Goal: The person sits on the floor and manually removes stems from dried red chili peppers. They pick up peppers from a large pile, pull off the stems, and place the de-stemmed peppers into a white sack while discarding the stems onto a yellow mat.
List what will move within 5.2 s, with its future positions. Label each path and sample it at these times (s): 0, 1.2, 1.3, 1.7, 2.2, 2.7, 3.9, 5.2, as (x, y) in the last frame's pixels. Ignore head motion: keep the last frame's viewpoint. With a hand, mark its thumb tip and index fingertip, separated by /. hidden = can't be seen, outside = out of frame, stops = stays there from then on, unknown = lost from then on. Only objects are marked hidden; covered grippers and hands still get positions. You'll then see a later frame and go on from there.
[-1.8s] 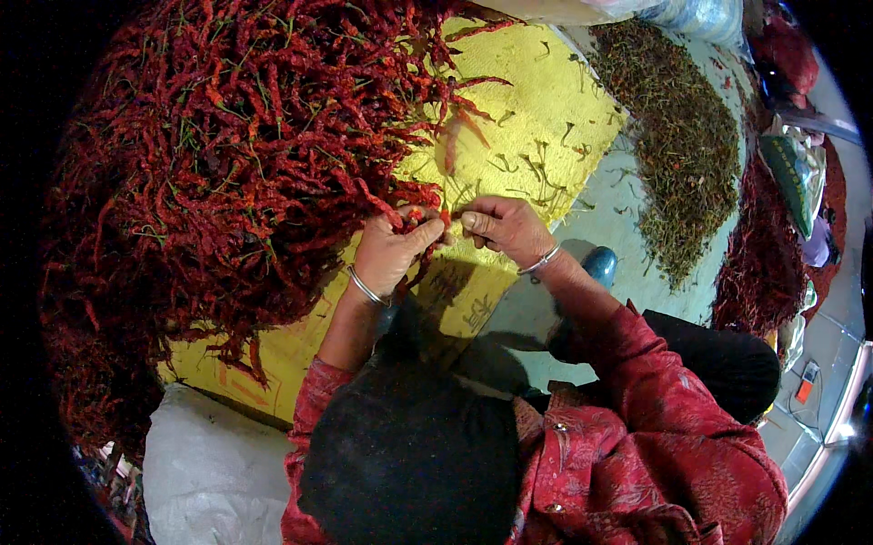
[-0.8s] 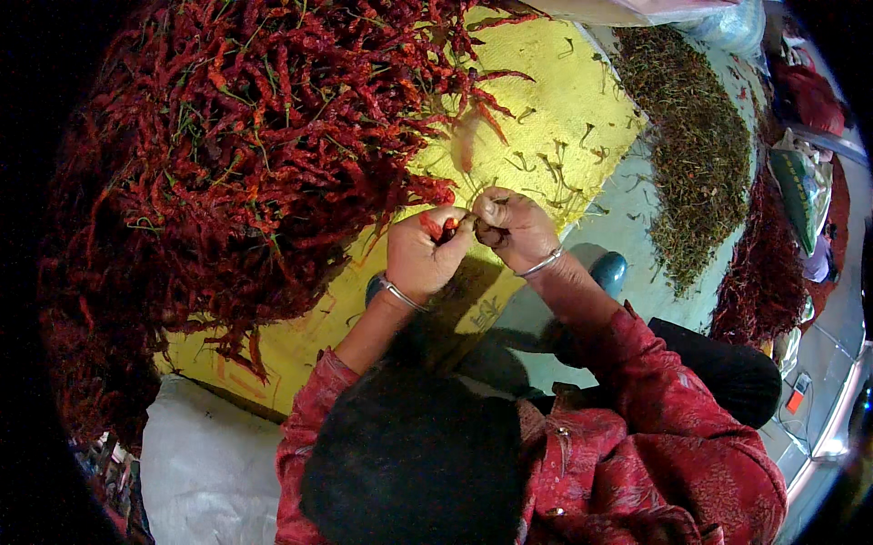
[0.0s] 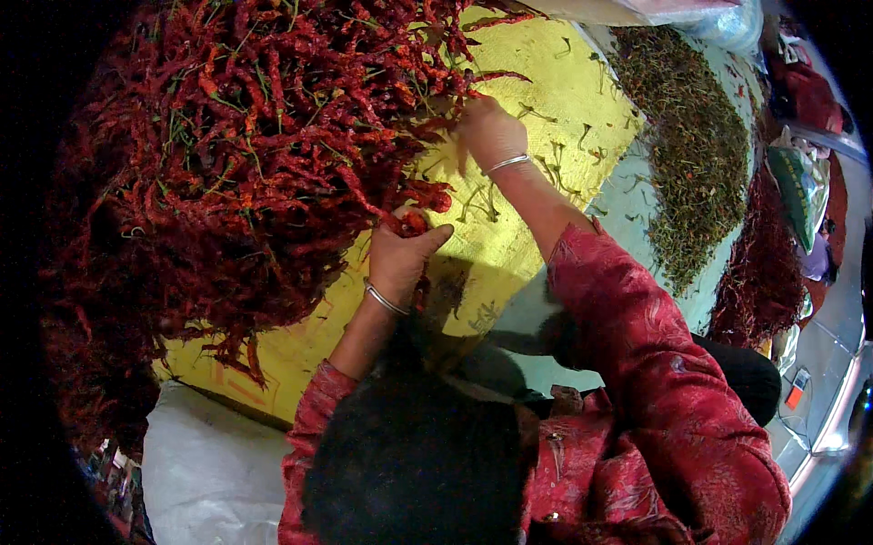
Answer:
bunch of dried red chili peppers: (413, 226) (415, 218) (410, 219) (429, 219) (444, 245) (446, 236) (422, 233) (410, 230)
long curved red chili pepper: (499, 75) (499, 75) (499, 75) (499, 75) (499, 75) (499, 75) (499, 75) (464, 76)
left hand: (446, 232)/(436, 220) (450, 213)/(448, 221) (445, 211)/(444, 215) (464, 219)/(457, 209) (474, 243)/(470, 238) (465, 232)/(466, 223) (453, 230)/(444, 226) (428, 222)/(434, 215)
right hand: (464, 129)/(470, 118) (472, 145)/(487, 149) (472, 156)/(484, 164) (468, 231)/(468, 230) (483, 234)/(489, 226) (480, 130)/(478, 121) (495, 102)/(506, 117) (484, 117)/(485, 112)

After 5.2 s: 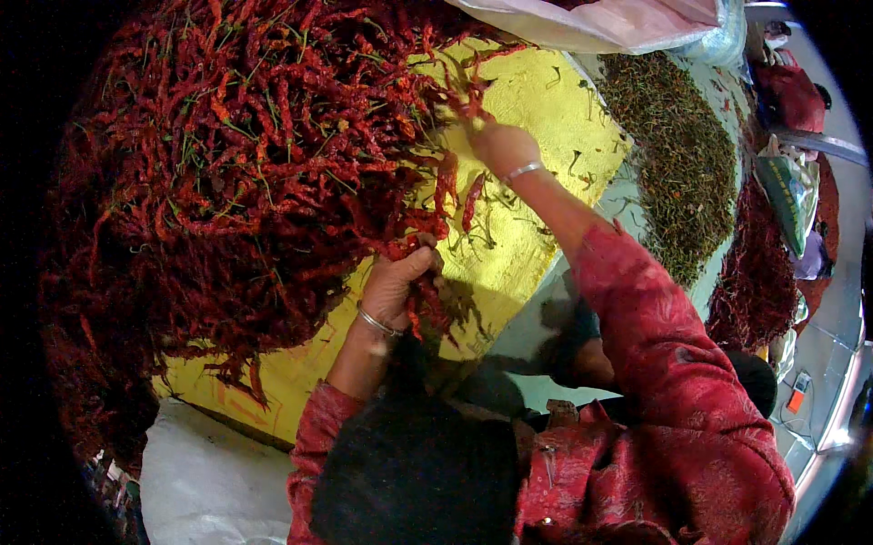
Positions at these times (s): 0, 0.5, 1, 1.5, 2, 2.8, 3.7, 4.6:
bunch of dried red chili peppers: (412, 256) (429, 258) (444, 275) (432, 268) (422, 257) (416, 261) (447, 285) (423, 258)
long curved red chili pepper: (461, 106) (463, 113) (466, 121) (468, 129) stops
left hand: (429, 248)/(434, 241) (457, 254)/(455, 242) (474, 277)/(467, 268) (456, 258)/(451, 257) (434, 242)/(440, 230) (435, 249)/(437, 253) (473, 288)/(467, 284) (448, 235)/(443, 221)
right hand: (480, 146)/(481, 140) (469, 258)/(459, 239) (508, 195)/(512, 181) (488, 131)/(487, 120) (482, 127)/(488, 128) (490, 129)/(484, 118) (516, 220)/(517, 209) (465, 214)/(459, 200)

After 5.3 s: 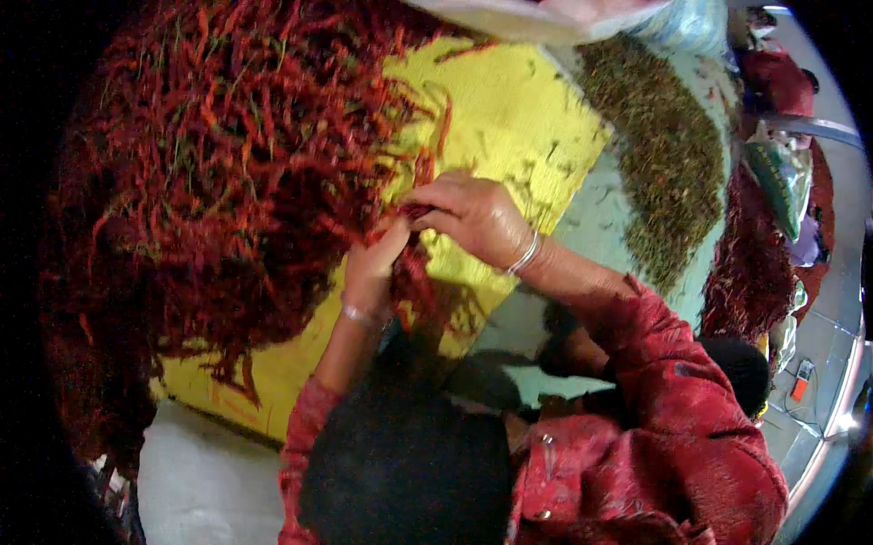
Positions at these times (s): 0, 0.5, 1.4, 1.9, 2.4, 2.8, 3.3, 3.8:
bunch of dried red chili peppers: (401, 238) (391, 264) (392, 255) (417, 290) (388, 274) (398, 270) (414, 281) (393, 268)
pale red chili pepper: (441, 198) (441, 198) (441, 198) (441, 198) (434, 199) (442, 271) hidden hidden
left hand: (408, 233)/(408, 219) (408, 253)/(405, 248) (425, 250)/(419, 241) (423, 284)/(420, 270) (410, 270)/(406, 261) (421, 268)/(420, 251) (440, 289)/(432, 282) (410, 262)/(412, 253)
right hand: (422, 224)/(409, 192) (484, 108)/(495, 103) (438, 250)/(443, 257) (436, 286)/(446, 293) (446, 212)/(432, 205) (445, 245)/(443, 231) (433, 267)/(441, 272) (412, 156)/(418, 140)

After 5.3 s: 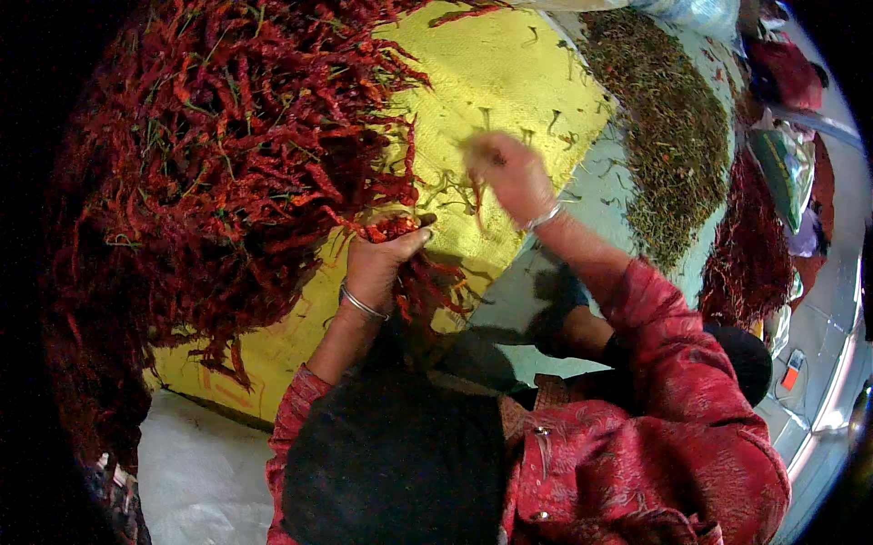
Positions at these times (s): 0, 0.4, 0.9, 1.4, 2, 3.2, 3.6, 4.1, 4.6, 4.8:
bunch of dried red chili peppers: (401, 237) (408, 255) (394, 245) (420, 261) (387, 244) (375, 264) (374, 260) (351, 239) (273, 297) (262, 363)
stubby round red chili pepper: (406, 195) (406, 195) (406, 195) (406, 195) (406, 195) (450, 188) (468, 192) stops
left hand: (426, 236)/(417, 220) (435, 268)/(421, 256) (425, 245)/(413, 236) (439, 267)/(432, 250) (409, 250)/(398, 241) (390, 254)/(390, 243) (374, 240)/(380, 238) (368, 221)/(369, 191) (327, 291)/(305, 267) (281, 357)/(258, 344)
right hand: (463, 163)/(466, 149) (436, 250)/(435, 237) (423, 232)/(434, 230) (448, 258)/(457, 258) (498, 154)/(489, 138) (476, 192)/(470, 180) (418, 107)/(416, 93) (410, 185)/(389, 192) (376, 228)/(361, 221) (345, 274)/(338, 278)

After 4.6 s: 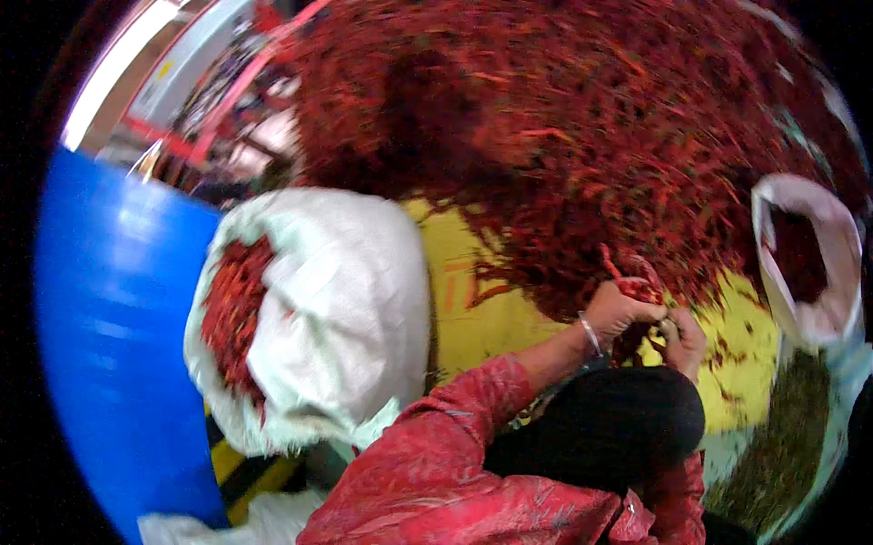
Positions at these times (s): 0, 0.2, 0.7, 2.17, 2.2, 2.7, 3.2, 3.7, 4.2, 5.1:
bunch of dried red chili peppers: (637, 293) (615, 301) (247, 233) hidden hidden hidden hidden hidden hidden hidden
small bunch of dried red chili peppers: hidden hidden hidden (640, 367) (639, 365) (641, 353) (658, 349) (643, 357) (641, 344) (647, 352)
left hand: (660, 312)/(657, 300) (630, 307)/(625, 295) (270, 240)/(252, 225) (643, 367)/(637, 366) (643, 370)/(638, 370) (644, 355)/(639, 349) (669, 357)/(666, 345) (656, 355)/(653, 357) (651, 331)/(653, 332) (655, 341)/(655, 338)
right hand: (662, 324)/(662, 315) (644, 323)/(644, 320) (688, 309)/(684, 315) (651, 376)/(654, 376) (650, 375)/(653, 375) (675, 328)/(676, 320) (678, 338)/(677, 345) (668, 332)/(675, 333) (680, 313)/(688, 309) (723, 342)/(725, 335)

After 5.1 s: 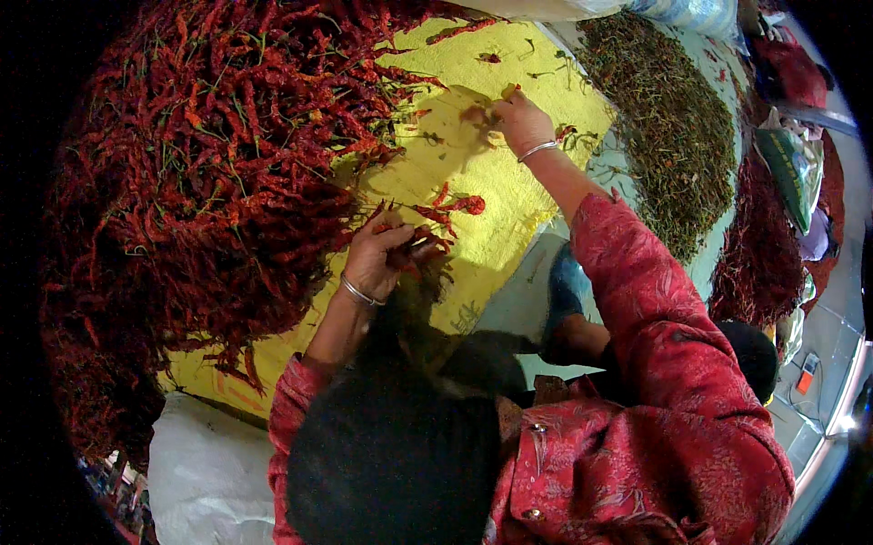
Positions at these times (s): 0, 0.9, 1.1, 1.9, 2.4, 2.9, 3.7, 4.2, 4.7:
small bunch of dried red chili peppers: (412, 249) (441, 267) (429, 255) (423, 241) (417, 254) (396, 254) (414, 235) stops
stubby round red chili pepper: (471, 204) (471, 204) (471, 204) (471, 204) (471, 204) (471, 204) (471, 204) (440, 202) (442, 201)
small wrinkled red chili pepper: (563, 134) (563, 134) (563, 134) (431, 214) hidden hidden hidden hidden hidden
left hand: (407, 229)/(404, 225) (453, 255)/(451, 256) (433, 232)/(440, 241) (439, 216)/(440, 226) (433, 232)/(438, 246) (402, 226)/(398, 230) (429, 203)/(434, 210) (427, 229)/(427, 221) (426, 231)/(414, 229)
right hand: (498, 121)/(493, 111) (496, 160)/(496, 148) (581, 120)/(587, 91) (434, 205)/(435, 210) (502, 122)/(520, 121) (479, 123)/(488, 114) (458, 165)/(436, 154) (434, 224)/(431, 203) (432, 211)/(436, 206)

